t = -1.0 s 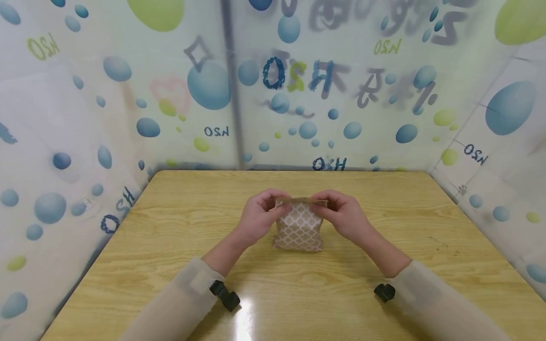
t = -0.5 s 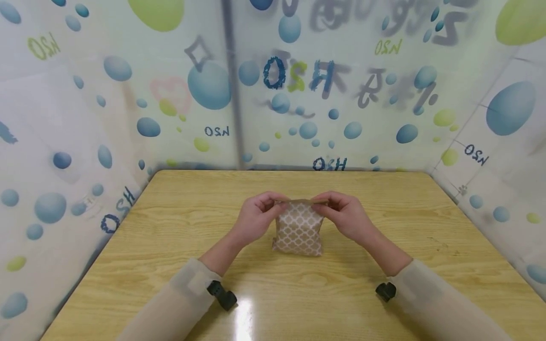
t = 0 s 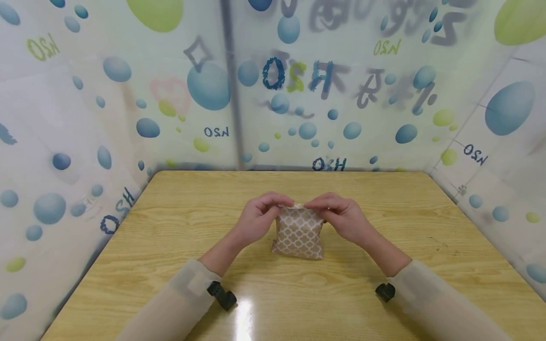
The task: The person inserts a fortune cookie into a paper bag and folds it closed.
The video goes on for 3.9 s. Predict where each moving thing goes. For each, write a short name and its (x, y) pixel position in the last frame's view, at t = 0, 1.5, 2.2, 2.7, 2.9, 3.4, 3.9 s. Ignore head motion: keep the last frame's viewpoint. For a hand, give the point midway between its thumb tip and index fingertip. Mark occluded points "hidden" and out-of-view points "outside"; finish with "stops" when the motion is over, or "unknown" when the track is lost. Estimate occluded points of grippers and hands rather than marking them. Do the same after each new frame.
left hand: (282, 206) (294, 210) (287, 209) (283, 207) (280, 206) (280, 206) (277, 204)

